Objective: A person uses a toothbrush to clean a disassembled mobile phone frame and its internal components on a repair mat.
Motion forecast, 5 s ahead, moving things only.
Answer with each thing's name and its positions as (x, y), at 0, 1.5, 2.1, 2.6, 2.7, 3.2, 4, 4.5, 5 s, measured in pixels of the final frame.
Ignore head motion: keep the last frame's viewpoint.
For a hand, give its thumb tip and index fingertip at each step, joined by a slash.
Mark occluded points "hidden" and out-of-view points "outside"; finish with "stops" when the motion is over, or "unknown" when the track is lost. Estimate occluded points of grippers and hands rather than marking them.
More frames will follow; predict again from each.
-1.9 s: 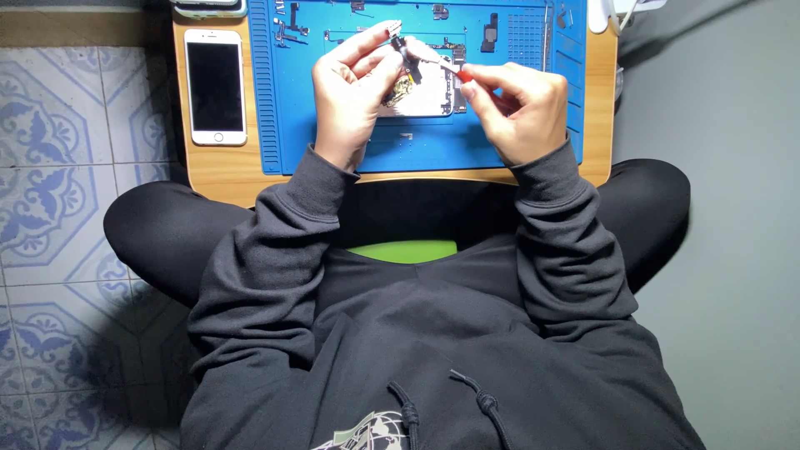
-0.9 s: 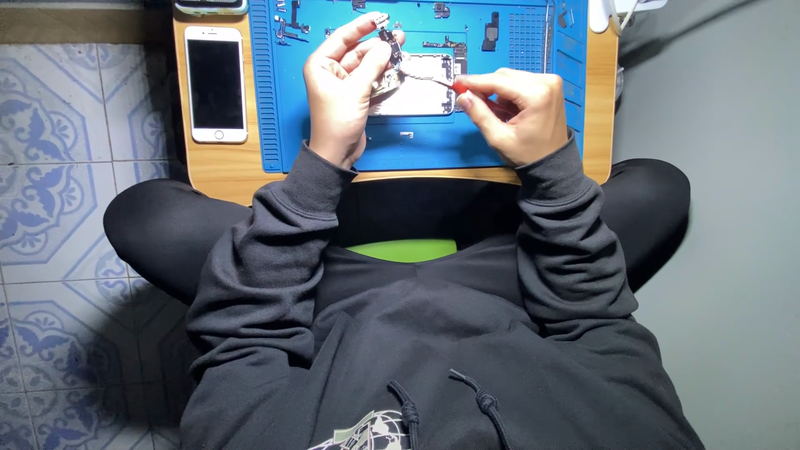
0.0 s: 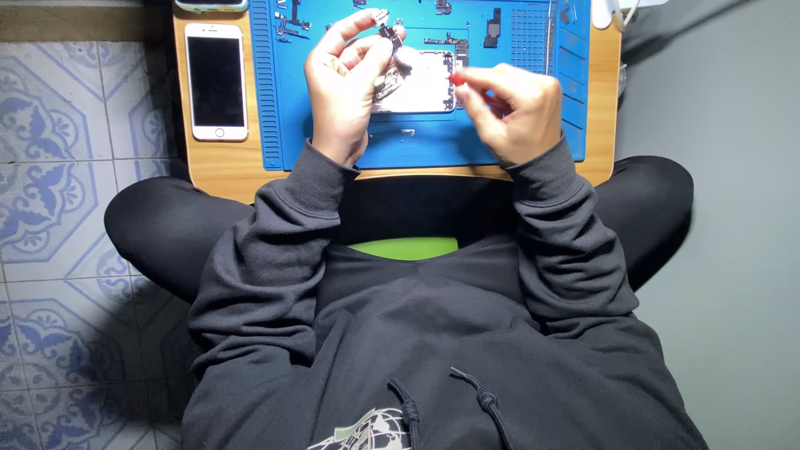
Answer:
red and white toothbrush: (455, 77) (454, 82) (447, 93) (450, 86) (444, 91) (446, 90) (448, 87) (452, 81) (455, 73)
left hand: (388, 43)/(379, 16) (397, 44)/(391, 27) (388, 35)/(383, 34) (390, 38)/(384, 35) (393, 38)/(386, 38) (383, 34)/(390, 39) stops

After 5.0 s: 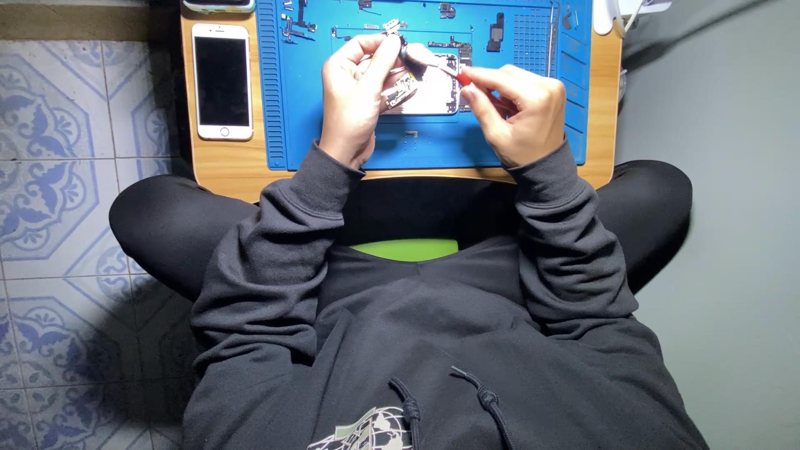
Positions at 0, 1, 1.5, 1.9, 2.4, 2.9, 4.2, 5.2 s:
red and white toothbrush: (460, 76) (457, 87) (454, 95) (465, 75) (453, 93) (459, 83) stops

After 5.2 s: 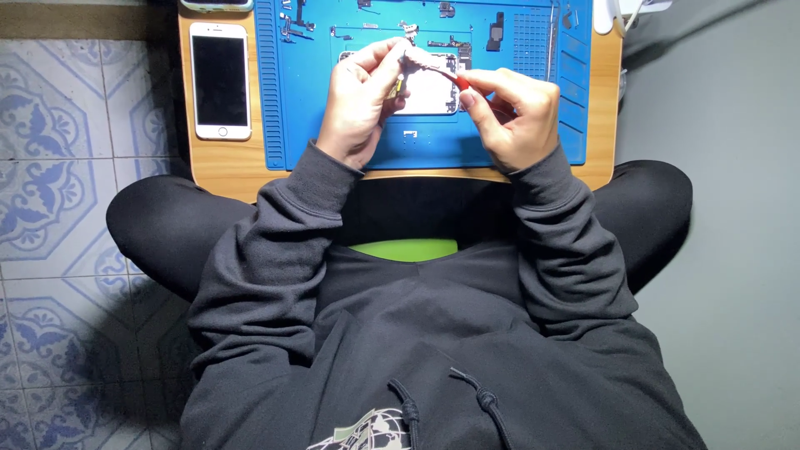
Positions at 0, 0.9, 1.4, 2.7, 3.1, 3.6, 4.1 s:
red and white toothbrush: (460, 81) (457, 90) (458, 95) (465, 71) (476, 67) (471, 74) (469, 84)
black phone flex cable assembly: (405, 63) (407, 64) (408, 66) (409, 60) (425, 57) stops
left hand: (403, 50)/(411, 44) (404, 55)/(408, 44) (406, 56)/(413, 45) (407, 44)/(406, 21) (422, 69)/(427, 35) (426, 73)/(424, 27) (425, 79)/(428, 28)
right hand: (463, 90)/(460, 75) (459, 96)/(457, 83) (460, 98)/(460, 83) (466, 84)/(466, 70) (476, 79)/(476, 64) (475, 83)/(473, 69) (474, 87)/(472, 76)

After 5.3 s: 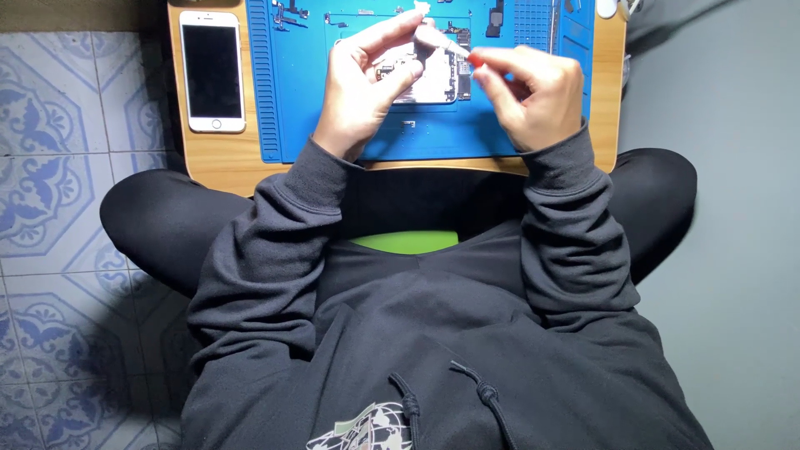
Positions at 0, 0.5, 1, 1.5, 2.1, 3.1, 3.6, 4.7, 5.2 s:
left hand: (422, 67)/(423, 12) (419, 68)/(423, 13) (423, 69)/(424, 13) (423, 67)/(416, 4) (424, 65)/(413, 1) (421, 64)/(412, 1) (421, 64)/(410, 0) (424, 68)/(416, 6) (423, 69)/(416, 8)

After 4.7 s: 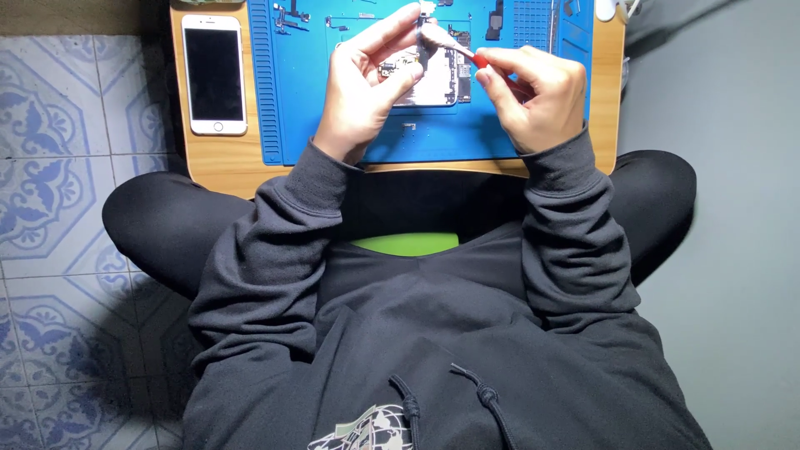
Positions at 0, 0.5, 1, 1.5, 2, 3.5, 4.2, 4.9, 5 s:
red and white toothbrush: (478, 59) (470, 69) (469, 74) (479, 60) (478, 56) (483, 50) (473, 66) (480, 53) (477, 61)

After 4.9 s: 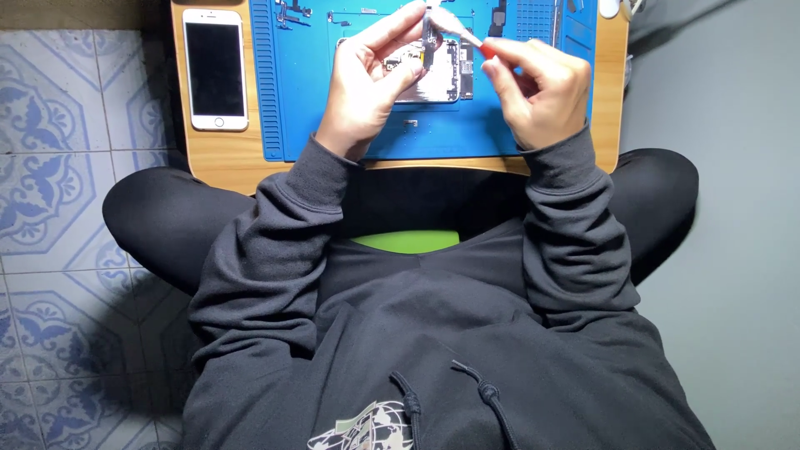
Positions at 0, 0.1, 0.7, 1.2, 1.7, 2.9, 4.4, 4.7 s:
red and white toothbrush: (484, 49) (481, 57) (481, 57) (483, 53) (474, 72) (473, 72) (480, 66) (483, 56)
right hand: (485, 61)/(481, 49) (483, 65)/(482, 53) (482, 67)/(481, 54) (484, 66)/(481, 52) (477, 78)/(474, 66) (477, 74)/(475, 64) (484, 69)/(481, 58) (488, 63)/(484, 50)

